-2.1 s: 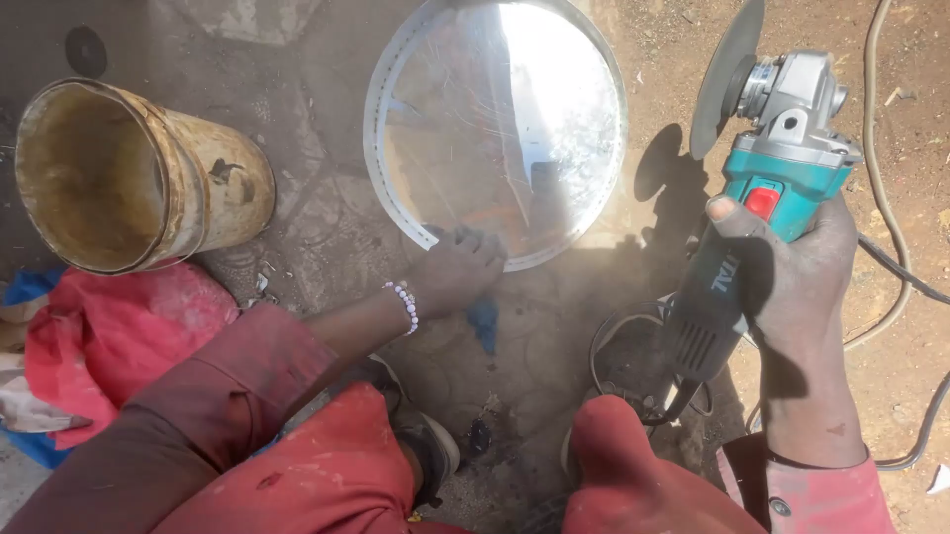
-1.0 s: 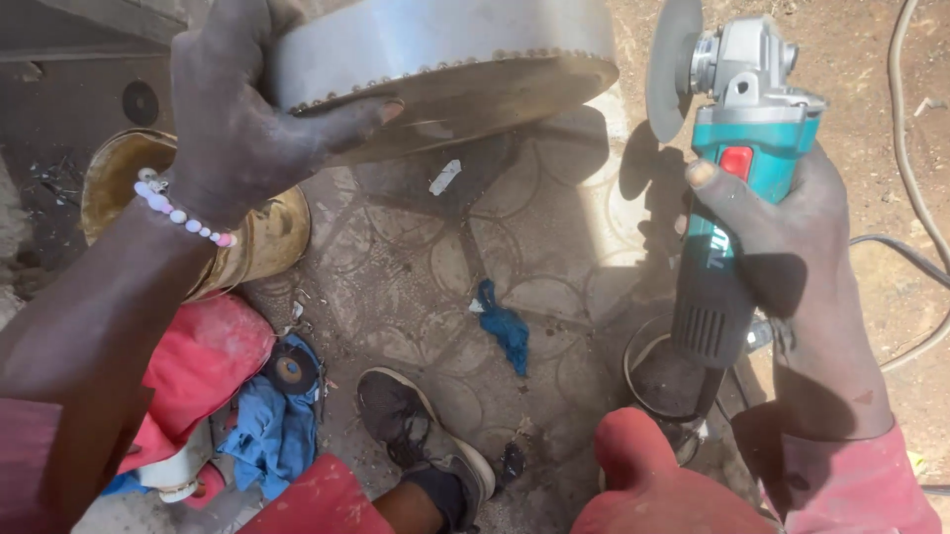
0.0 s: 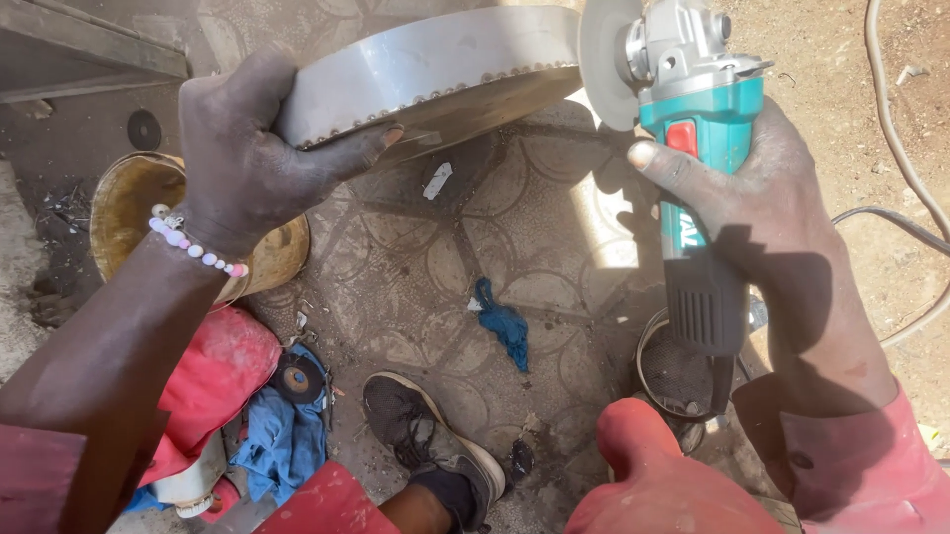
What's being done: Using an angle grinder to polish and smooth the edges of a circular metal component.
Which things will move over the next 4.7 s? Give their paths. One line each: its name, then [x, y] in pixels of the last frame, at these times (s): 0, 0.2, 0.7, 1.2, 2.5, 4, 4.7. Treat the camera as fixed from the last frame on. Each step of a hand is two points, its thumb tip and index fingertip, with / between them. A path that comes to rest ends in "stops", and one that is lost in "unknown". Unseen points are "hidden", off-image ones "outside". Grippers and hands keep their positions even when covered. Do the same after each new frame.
teal angle grinder: [702, 151] [688, 148] [689, 133] [701, 118] [699, 125] [720, 123] [719, 114]
left hand: [387, 129]/[296, 118] [381, 128]/[290, 119] [365, 127]/[269, 122] [372, 132]/[295, 114] [376, 128]/[273, 118] [418, 131]/[318, 117] [418, 120]/[313, 108]
right hand: [639, 151]/[649, 113] [626, 148]/[633, 98] [632, 134]/[631, 115] [648, 124]/[649, 99] [635, 134]/[654, 81] [639, 140]/[673, 71] [628, 129]/[724, 59]

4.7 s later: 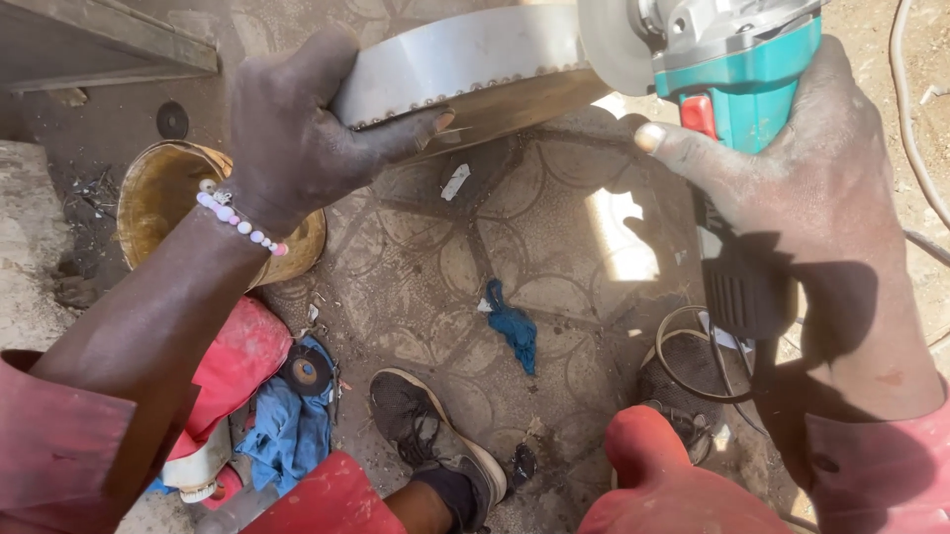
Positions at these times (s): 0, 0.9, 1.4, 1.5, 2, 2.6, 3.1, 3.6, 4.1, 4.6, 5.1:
teal angle grinder: [741, 119] [729, 116] [738, 126] [740, 130] [727, 133] [714, 117] [746, 96] [725, 110] [724, 125] [722, 127] [711, 133]
round shallow metal pan: [472, 79] [483, 77] [480, 76] [481, 73] [472, 68] [478, 69] [489, 74] [496, 80] [485, 69] [486, 54] [483, 42]
left hand: [442, 117]/[341, 100] [446, 117]/[334, 105] [439, 116]/[340, 102] [438, 114]/[329, 99] [443, 93]/[380, 47] [449, 108]/[349, 90] [459, 114]/[379, 81] [473, 115]/[370, 98] [470, 99]/[358, 90] [469, 82]/[360, 79] [464, 60]/[375, 47]
right hand: [650, 130]/[748, 66] [644, 129]/[730, 67] [666, 129]/[724, 75] [674, 129]/[727, 84] [646, 145]/[715, 85] [623, 135]/[719, 81] [659, 115]/[747, 51] [629, 131]/[727, 67] [626, 148]/[707, 72] [643, 138]/[709, 77] [637, 144]/[689, 87]

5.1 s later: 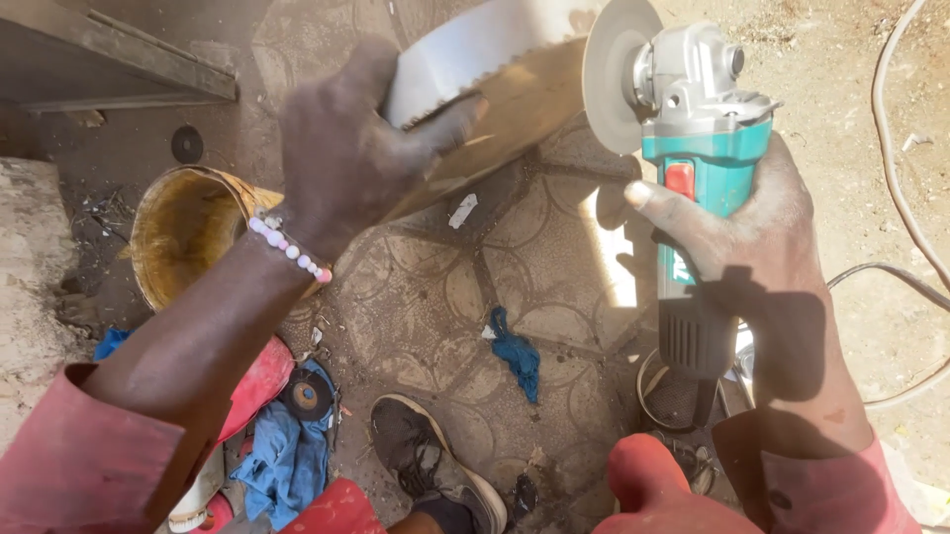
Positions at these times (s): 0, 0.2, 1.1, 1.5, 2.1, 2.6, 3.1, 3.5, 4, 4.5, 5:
teal angle grinder: [707, 181] [777, 199] [724, 225] [720, 224] [730, 215] [733, 205] [732, 212] [721, 220] [729, 214] [749, 203] [734, 209]
round shallow metal pan: [497, 92] [505, 93] [498, 158] [500, 145] [507, 155] [514, 153] [512, 154] [509, 132] [521, 149] stops
left hand: [479, 107]/[397, 93] [454, 159]/[385, 105] [461, 204]/[393, 158] [462, 192]/[399, 148] [472, 201]/[408, 154] [470, 197]/[404, 159] [473, 196]/[431, 135] [474, 176]/[401, 133] [490, 191]/[423, 147] stops
right hand: [638, 189]/[685, 138] [722, 209]/[751, 169] [663, 227]/[668, 170] [657, 223]/[681, 176] [673, 220]/[696, 175] [680, 210]/[701, 174] [674, 217]/[706, 169] [660, 227]/[698, 180] [660, 226]/[712, 183] [681, 212]/[727, 173] [659, 216]/[700, 175]

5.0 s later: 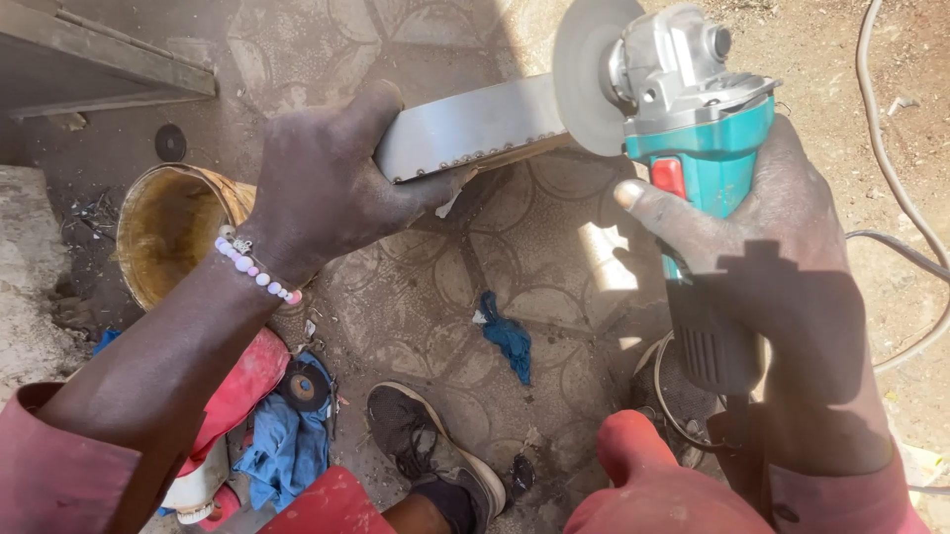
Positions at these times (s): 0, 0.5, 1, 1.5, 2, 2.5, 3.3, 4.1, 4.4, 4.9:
teal angle grinder: [705, 178] [719, 160] [692, 185] [693, 179] [707, 180] [681, 188] [714, 170] [661, 208] [748, 192] [716, 202]
round shallow metal pan: [496, 128] [496, 125] [492, 132] [495, 136] [500, 129] [493, 133] [500, 125] [484, 117] [486, 119] [451, 141]
left hand: [466, 174]/[391, 136] [463, 174]/[392, 135] [470, 175]/[400, 130] [476, 179]/[397, 142] [475, 176]/[400, 137] [474, 176]/[401, 140] [464, 173]/[394, 142] [465, 160]/[390, 122] [451, 176]/[357, 70] [399, 198]/[341, 155]
right hand: [630, 189]/[673, 145] [645, 175]/[706, 136] [612, 204]/[671, 150] [617, 197]/[686, 141] [628, 196]/[712, 156] [609, 208]/[685, 162] [663, 172]/[698, 138] [594, 223]/[669, 181] [695, 191]/[713, 180] [678, 206]/[677, 173]

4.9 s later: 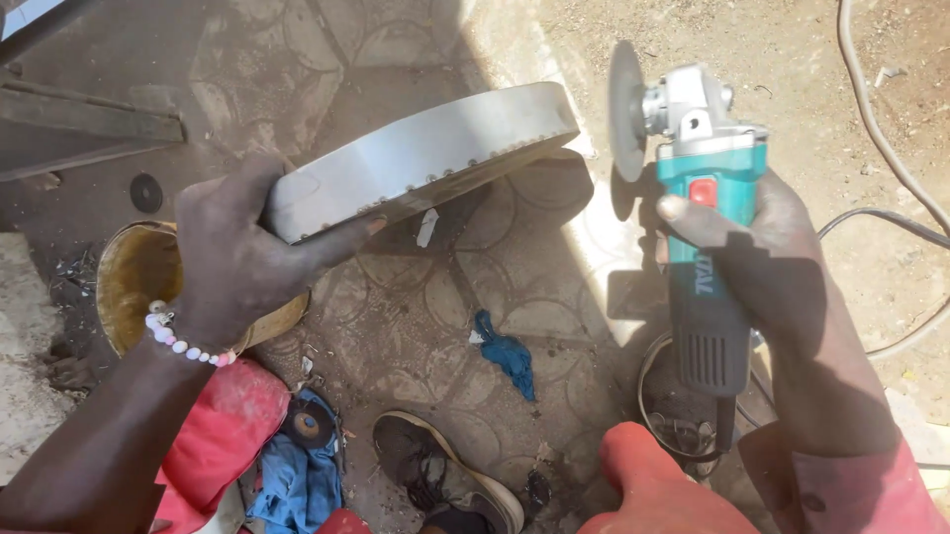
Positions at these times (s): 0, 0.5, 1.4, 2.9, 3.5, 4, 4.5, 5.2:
teal angle grinder: [711, 197] [701, 209] [696, 199] [697, 188] [684, 186] [684, 205] [677, 192] [667, 202]
round shallow metal pan: [425, 160] [437, 166] [435, 163] [437, 166] [437, 175] [436, 176] [436, 181] [426, 177]
left hand: [376, 227]/[310, 189] [387, 228]/[301, 213] [388, 230]/[314, 200] [392, 231]/[316, 209] [403, 241]/[324, 215] [405, 236]/[334, 195] [403, 242]/[324, 218] [403, 237]/[331, 202]
right hand: [670, 207]/[667, 168] [642, 224]/[651, 165] [639, 212]/[643, 166] [634, 201]/[636, 148] [611, 212]/[654, 134] [610, 233]/[660, 146] [610, 221]/[666, 145] [598, 234]/[653, 141]

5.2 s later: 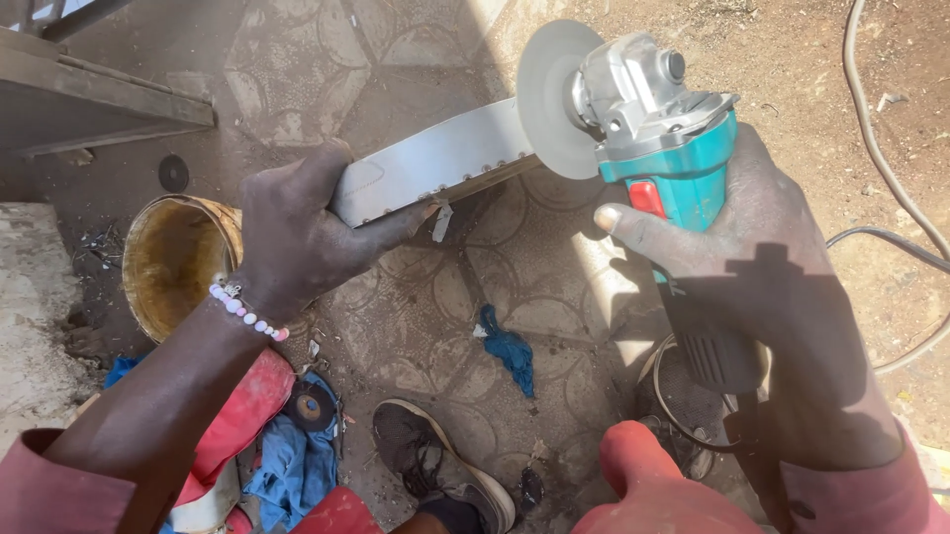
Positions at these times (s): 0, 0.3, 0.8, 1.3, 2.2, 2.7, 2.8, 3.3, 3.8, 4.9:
teal angle grinder: [680, 190] [693, 183] [692, 166] [691, 187] [689, 191] [653, 211] [666, 204] [712, 178] [734, 165] [727, 155]
round shallow metal pan: [453, 160] [461, 157] [472, 161] [467, 159] [467, 155] [455, 146] [457, 141] [479, 136] [502, 147] [498, 142]
left hand: [426, 216]/[362, 178] [434, 213]/[366, 175] [443, 216]/[369, 186] [443, 211]/[371, 178] [444, 212]/[372, 181] [442, 195]/[372, 172] [441, 190]/[376, 163] [458, 199]/[388, 161] [481, 199]/[401, 176] [482, 196]/[406, 167]
right hand: [613, 215]/[669, 135] [620, 206]/[690, 142] [614, 191]/[695, 140] [618, 210]/[682, 153] [619, 211]/[677, 160] [584, 229]/[651, 192] [587, 217]/[656, 181] [633, 200]/[716, 172] [652, 188]/[732, 149] [643, 181]/[726, 144]

